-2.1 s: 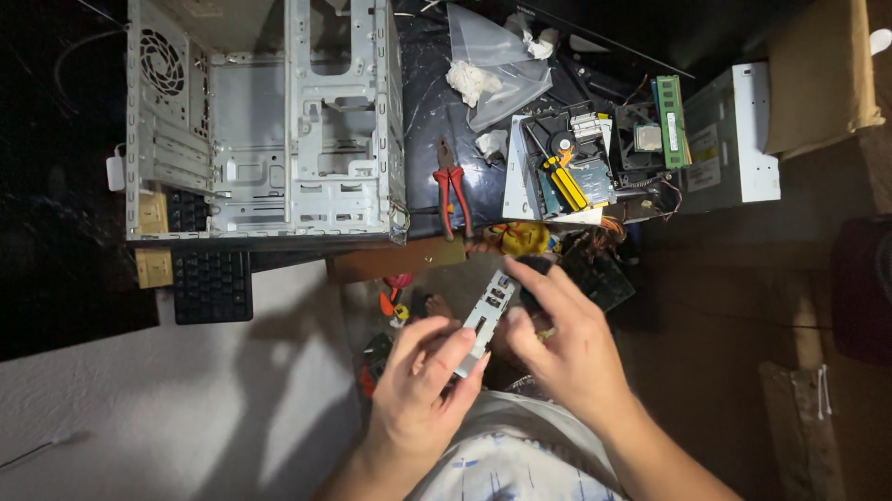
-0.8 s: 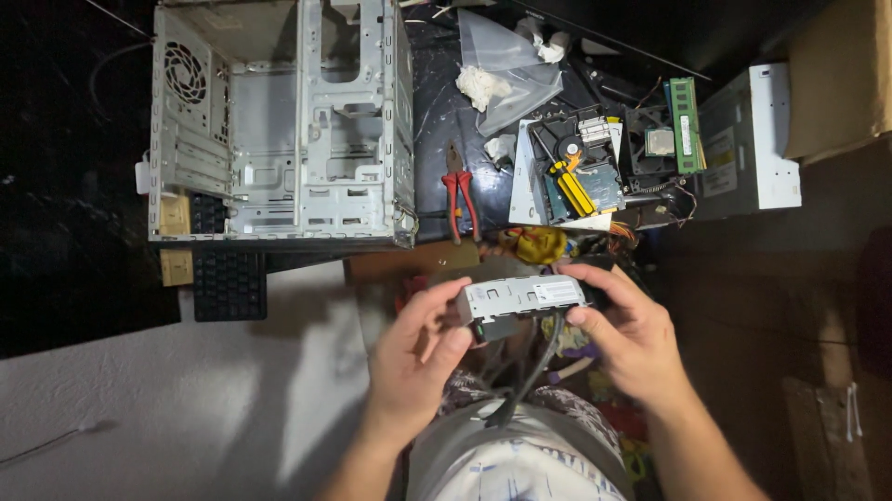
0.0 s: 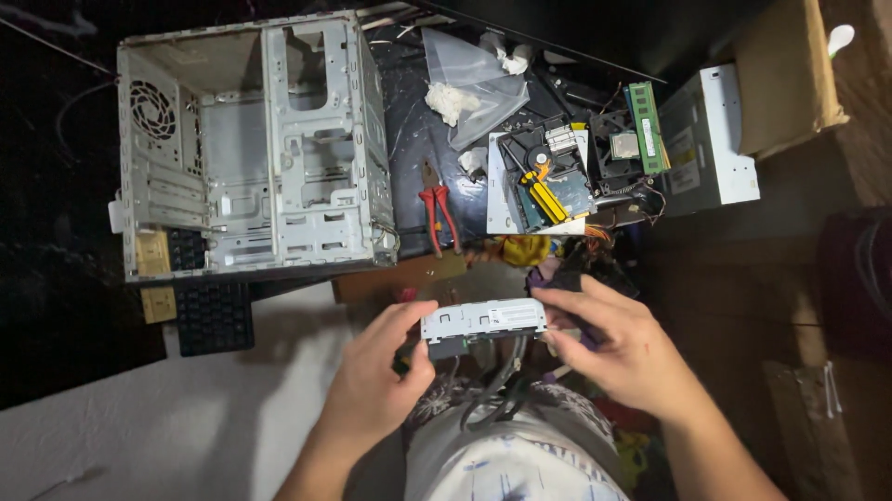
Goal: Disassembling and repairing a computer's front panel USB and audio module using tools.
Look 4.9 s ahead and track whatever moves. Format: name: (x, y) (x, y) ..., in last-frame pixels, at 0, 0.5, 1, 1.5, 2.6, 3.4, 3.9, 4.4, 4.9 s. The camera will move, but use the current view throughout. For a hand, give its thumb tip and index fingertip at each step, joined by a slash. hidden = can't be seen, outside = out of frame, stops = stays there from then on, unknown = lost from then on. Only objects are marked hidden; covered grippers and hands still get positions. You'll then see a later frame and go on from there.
silver front panel USB/audio module with cables: (482, 323) (464, 312) (464, 289) (469, 294) (475, 304) (474, 308) (471, 300) (476, 336) (458, 332)
left hand: (425, 350)/(428, 305) (411, 340)/(412, 301) (411, 310)/(411, 285) (423, 312)/(419, 282) (473, 339)/(475, 291) (459, 316)/(465, 304) (464, 336)/(441, 277) (471, 283)/(474, 297) (462, 282)/(459, 291)
right hand: (550, 340)/(540, 294) (525, 316)/(515, 277) (527, 279)/(511, 264) (520, 295)/(506, 268) (492, 317)/(490, 303) (502, 322)/(494, 297) (503, 304)/(494, 302) (491, 328)/(495, 330) (491, 314)/(483, 304)

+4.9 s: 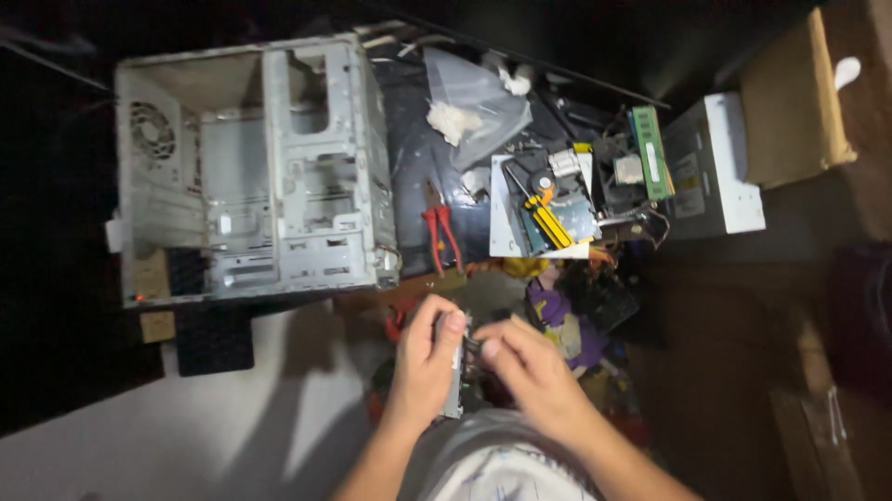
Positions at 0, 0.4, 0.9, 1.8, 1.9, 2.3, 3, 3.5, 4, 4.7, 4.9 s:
silver front panel USB/audio module with cables: (457, 365) (419, 319) (421, 257) (403, 255) (396, 254) (379, 273) (391, 333) (399, 287) (412, 271) (436, 257) (439, 241)
red-handled pliers: (438, 221) (438, 221) (438, 221) (438, 221) (438, 221) (436, 203) (475, 180) (539, 244) (527, 316) (528, 260) (533, 239)
left hand: (461, 314)/(458, 321) (408, 271)/(417, 284) (408, 215)/(423, 220) (414, 259)/(410, 252) (408, 263)/(400, 257) (393, 279)/(384, 259) (407, 348)/(389, 325) (411, 300)/(400, 287) (431, 285)/(418, 259) (447, 270)/(425, 254) (445, 253)/(424, 237)
right hand: (490, 345)/(482, 335) (453, 216)/(441, 173) (448, 208)/(439, 201) (451, 262)/(437, 238) (446, 275)/(432, 248) (419, 242)/(450, 189) (490, 166)/(480, 152) (521, 262)/(523, 255) (515, 336)/(507, 338) (533, 280)/(539, 272) (540, 265)/(566, 255)

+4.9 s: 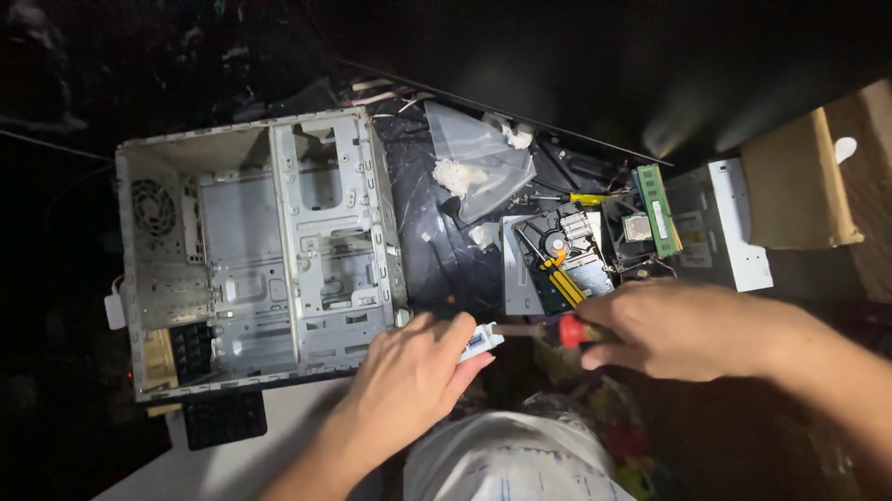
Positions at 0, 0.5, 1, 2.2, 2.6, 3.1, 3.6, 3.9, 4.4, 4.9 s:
silver front panel USB/audio module with cables: (477, 342) (474, 337) (407, 349) (394, 355) (396, 359) (392, 367) (391, 376) (402, 374) (407, 359) (420, 354)
red-handled pliers: (569, 331) (579, 328) (548, 336) (530, 332) (524, 344) (501, 371) (499, 371) (505, 361) (510, 357) (506, 353)
left hand: (484, 356)/(460, 337) (486, 358)/(462, 341) (414, 313)/(428, 309) (386, 319)/(422, 309) (350, 298)/(413, 318) (376, 314)/(423, 336) (371, 317)/(422, 340) (356, 312)/(414, 328) (385, 340)/(401, 326) (412, 339)/(404, 330)
right hand: (583, 368)/(602, 348) (596, 365)/(605, 342) (544, 371)/(552, 346) (527, 372)/(534, 332) (525, 385)/(532, 346) (521, 402)/(528, 362) (518, 403)/(523, 363) (519, 398)/(529, 365) (537, 393)/(535, 355) (556, 413)/(520, 369)

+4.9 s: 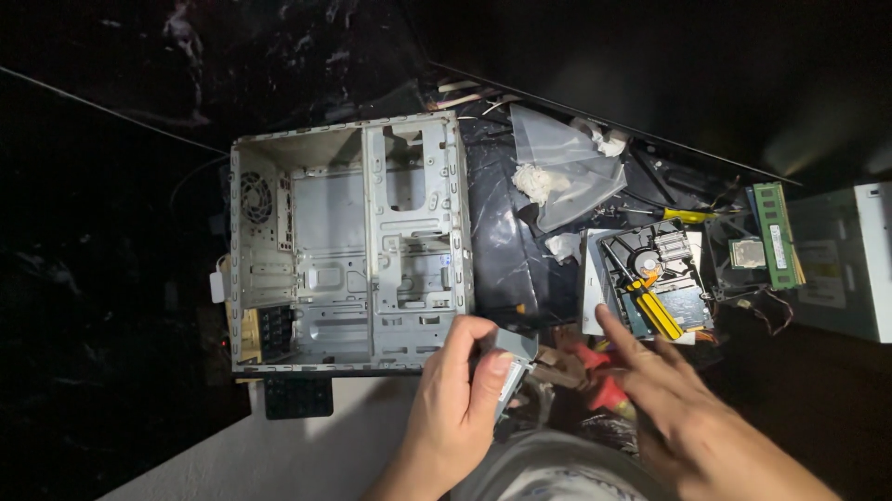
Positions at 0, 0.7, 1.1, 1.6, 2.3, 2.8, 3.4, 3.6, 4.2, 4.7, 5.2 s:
silver front panel USB/audio module with cables: (509, 366) (507, 367) (509, 369) (506, 367) (505, 361) (509, 369) (513, 362) (522, 346) (543, 309) (525, 339) (492, 367)
red-handled pliers: (596, 376) (587, 375) (589, 384) (589, 388) (589, 387) (588, 394) (593, 385) (615, 374) (616, 368) (596, 393) (595, 446)
left hand: (503, 350)/(492, 339) (501, 357)/(489, 345) (501, 360)/(490, 345) (499, 361)/(494, 339) (503, 367)/(500, 340) (544, 387)/(506, 335) (542, 382)/(508, 330) (445, 338)/(493, 291) (546, 384)/(499, 296) (545, 393)/(495, 316) (506, 436)/(514, 373)
right hand: (645, 446)/(606, 393) (623, 451)/(575, 366) (631, 460)/(597, 384) (654, 469)/(616, 393) (621, 456)/(608, 345) (616, 458)/(605, 362) (614, 456)/(592, 375) (634, 445)/(591, 350) (663, 450)/(594, 372) (667, 469)/(567, 400) outside/(553, 451)

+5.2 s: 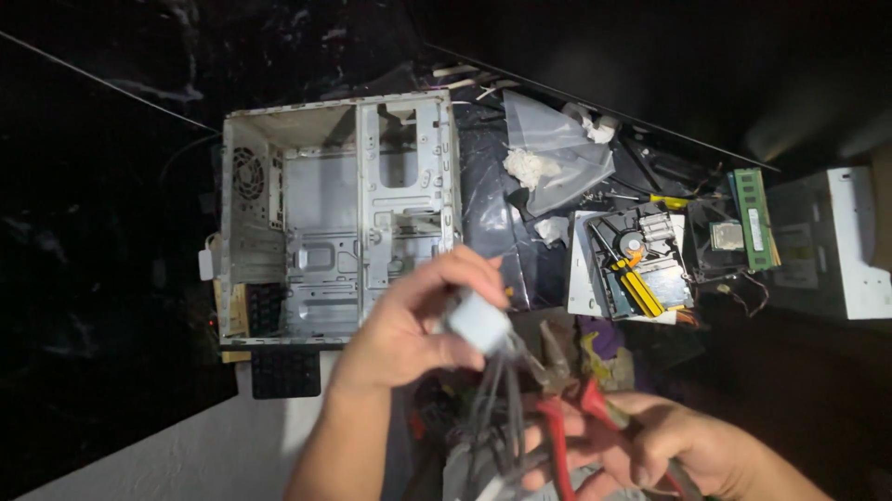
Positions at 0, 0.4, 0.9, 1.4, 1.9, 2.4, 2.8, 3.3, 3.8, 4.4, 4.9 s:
silver front panel USB/audio module with cables: (477, 320) (488, 275) (477, 302) (471, 297) (421, 295) (416, 246) (444, 239) (458, 238) (471, 256) (464, 326) (467, 325)
red-handled pliers: (574, 405) (607, 370) (572, 364) (562, 355) (508, 272) (493, 251) (513, 248) stops
left hand: (488, 387)/(498, 325) (499, 305)/(489, 256) (447, 284)/(493, 265) (458, 285)/(478, 261) (391, 268)/(434, 264) (424, 259)/(413, 241) (446, 255)/(412, 208) (469, 271)/(435, 204) (474, 293)/(450, 243) (467, 334)/(454, 316) (475, 331)/(470, 320)
right hand: (657, 473)/(534, 412) (645, 461)/(568, 323) (606, 457)/(544, 345) (586, 441)/(529, 353) (499, 302)/(512, 271) (485, 271)/(506, 229) (492, 252)/(503, 223) (475, 247)/(472, 217) (485, 270)/(471, 232) (632, 279)/(645, 246) (628, 275)/(636, 245)

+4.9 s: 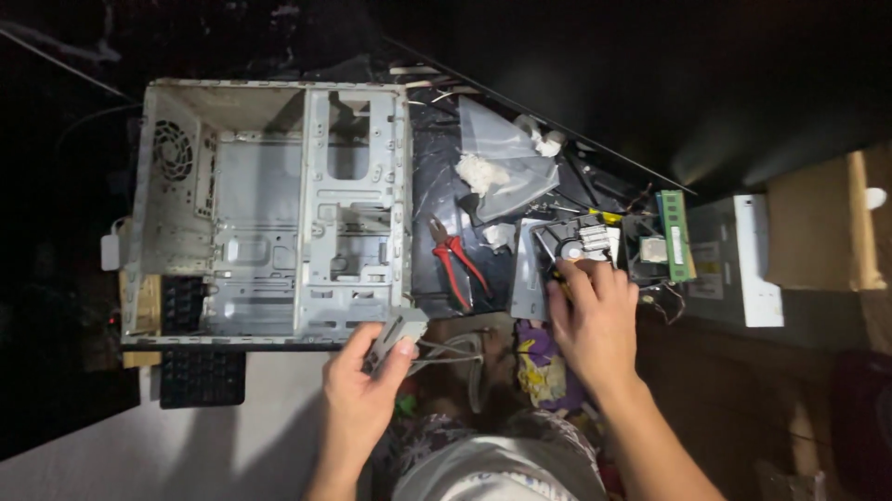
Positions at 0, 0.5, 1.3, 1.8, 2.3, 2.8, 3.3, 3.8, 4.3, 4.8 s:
silver front panel USB/audio module with cables: (397, 338) (385, 344) (395, 294) (429, 241) (436, 233) (413, 251) (395, 271) (397, 281) (398, 296) (393, 300)
yellow-handled screwdriver: (595, 213) (595, 213) (595, 213) (595, 213) (574, 195) (547, 173) (475, 284) (490, 299) (483, 313) (480, 303)
left hand: (405, 344)/(401, 332) (400, 346)/(381, 342) (403, 308)/(388, 292) (422, 244)/(432, 235) (436, 238)/(434, 234) (414, 257)/(412, 245) (403, 290)/(387, 254) (405, 295)/(382, 266) (430, 314)/(390, 279) (425, 322)/(387, 281)
right hand: (553, 290)/(561, 262) (432, 342)/(430, 327) (451, 310)/(443, 284) (589, 161)/(587, 153) (584, 198)/(574, 201) (544, 188)/(548, 166) (503, 320)/(458, 270) (499, 341)/(457, 285) (504, 350)/(455, 301) (502, 330)/(451, 295)

